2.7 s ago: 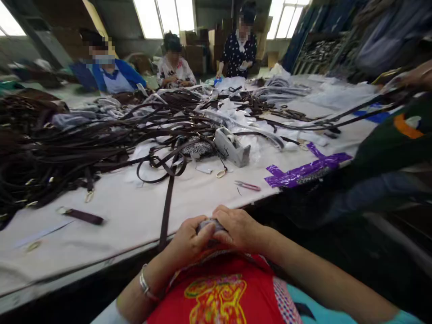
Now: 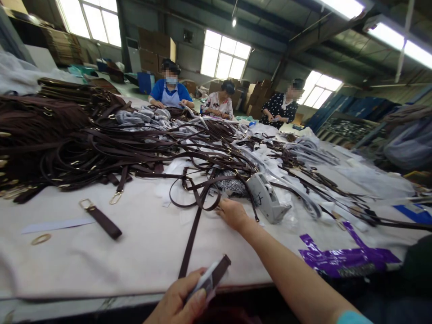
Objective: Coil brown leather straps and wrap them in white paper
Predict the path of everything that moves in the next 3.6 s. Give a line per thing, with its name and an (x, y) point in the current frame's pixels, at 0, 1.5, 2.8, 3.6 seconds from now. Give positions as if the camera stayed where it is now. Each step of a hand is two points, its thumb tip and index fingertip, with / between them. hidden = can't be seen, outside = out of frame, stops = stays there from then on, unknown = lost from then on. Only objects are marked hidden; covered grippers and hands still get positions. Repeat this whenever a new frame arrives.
brown leather strap in white paper sleeve: (211, 279) (247, 266) (251, 315) outside
left hand: (208, 292)/(216, 285) (246, 270)/(243, 277) (257, 311)/(256, 323) outside
right hand: (217, 211)/(218, 208) (261, 278)/(255, 283) (262, 305)/(255, 315) outside

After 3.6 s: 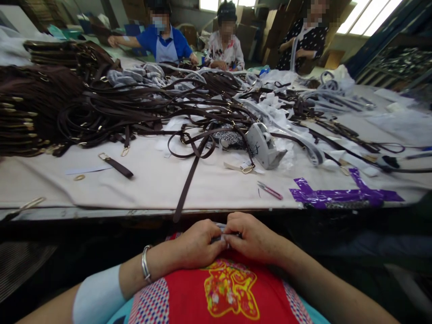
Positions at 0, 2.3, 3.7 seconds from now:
brown leather strap in white paper sleeve: (220, 233) (232, 193) (218, 173)
left hand: (228, 244)/(229, 254) (234, 201)/(230, 207) (224, 191)/(225, 195)
right hand: (228, 237)/(228, 246) (279, 151)/(281, 156) (225, 183)/(232, 195)

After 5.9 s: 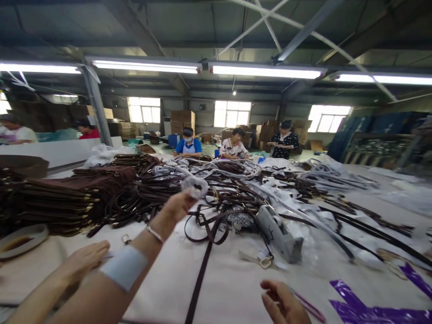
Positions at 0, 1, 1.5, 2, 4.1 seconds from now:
brown leather strap in white paper sleeve: (300, 214) (293, 202) (310, 181) outside outside

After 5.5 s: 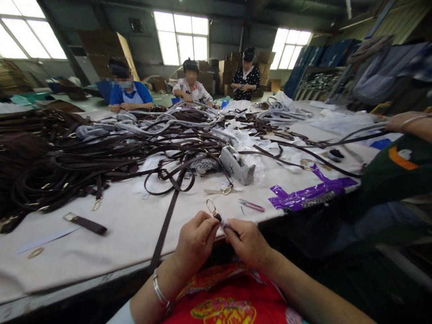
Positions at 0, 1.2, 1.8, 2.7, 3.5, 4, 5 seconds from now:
brown leather strap in white paper sleeve: (221, 226) (223, 225) (226, 243) (215, 233) (208, 223) (203, 227) (194, 221)
left hand: (217, 227)/(224, 225) (207, 222)/(202, 227) (229, 248)/(231, 259) (198, 232)/(209, 224) (197, 221)/(200, 235) (192, 213)/(195, 214) (174, 194)/(183, 194)
right hand: (225, 229)/(225, 238) (237, 229)/(229, 228) (234, 233)/(224, 227) (239, 240)/(235, 253) (226, 238)/(217, 228) (237, 260)/(228, 276) (214, 271)/(213, 282)

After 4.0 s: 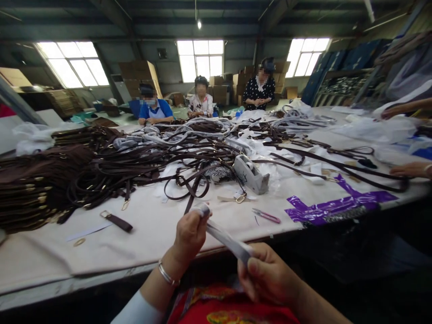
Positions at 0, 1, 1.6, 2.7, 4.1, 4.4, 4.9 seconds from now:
brown leather strap in white paper sleeve: (217, 230) (209, 223) (237, 251) (215, 225) (210, 239) (215, 226) (234, 240)
left hand: (207, 216)/(210, 218) (192, 197)/(199, 198) (237, 269)/(234, 281) (214, 219)/(213, 224) (199, 221)/(210, 241) (201, 209)/(214, 218) (239, 255)/(247, 242)
right hand: (249, 264)/(240, 280) (227, 274)/(226, 286) (249, 223)/(250, 227) (232, 251)/(227, 268) (233, 248)/(225, 250) (226, 235)/(223, 250) (228, 232)/(233, 242)

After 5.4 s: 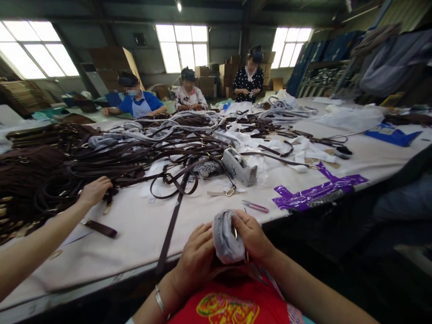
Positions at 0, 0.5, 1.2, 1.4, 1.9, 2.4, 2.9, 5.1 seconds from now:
brown leather strap in white paper sleeve: (228, 237) (218, 247) (218, 260) (218, 262) (215, 257) (220, 266) (218, 270) hidden
left hand: (222, 255)/(226, 238) (220, 235)/(219, 240) (213, 252)/(222, 259) (212, 253)/(221, 266) (213, 247)/(217, 259) (220, 259)/(217, 279) (218, 262)/(219, 285) unknown
right hand: (230, 215)/(224, 218) (222, 239)/(217, 224) (226, 250)/(221, 241) (227, 253)/(221, 243) (225, 255)/(218, 241) (218, 273)/(223, 269) (223, 268)/(224, 267) (214, 172)/(212, 176)

